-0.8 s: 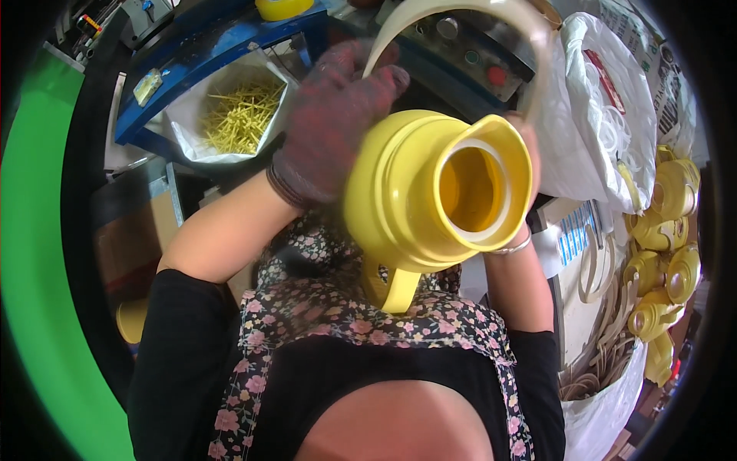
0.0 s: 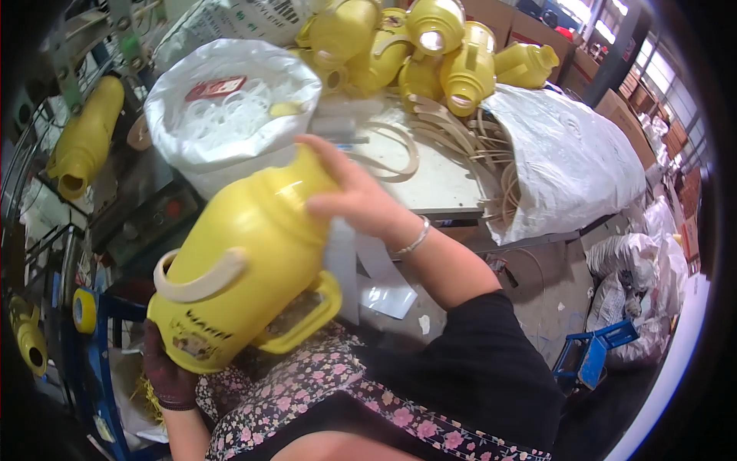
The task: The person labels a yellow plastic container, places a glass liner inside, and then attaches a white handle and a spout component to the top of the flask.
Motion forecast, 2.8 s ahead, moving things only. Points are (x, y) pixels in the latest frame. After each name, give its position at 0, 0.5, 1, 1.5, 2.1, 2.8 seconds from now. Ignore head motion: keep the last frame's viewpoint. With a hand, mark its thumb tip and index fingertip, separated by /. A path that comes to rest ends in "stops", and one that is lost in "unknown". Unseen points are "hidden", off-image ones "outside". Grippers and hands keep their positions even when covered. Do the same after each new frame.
yellow flask with beige handle: (244, 265) (556, 50) (523, 46) (450, 115) hidden hidden
left hand: (151, 326)/(167, 304) (202, 230)/(211, 207) (191, 289)/(189, 266) (205, 350)/(157, 270) (144, 374)/(133, 370) outside
right hand: (306, 202)/(302, 140) (582, 103)/(586, 105) (494, 64)/(504, 44) (200, 313)/(171, 298) (205, 290)/(191, 279) (235, 275)/(228, 260)

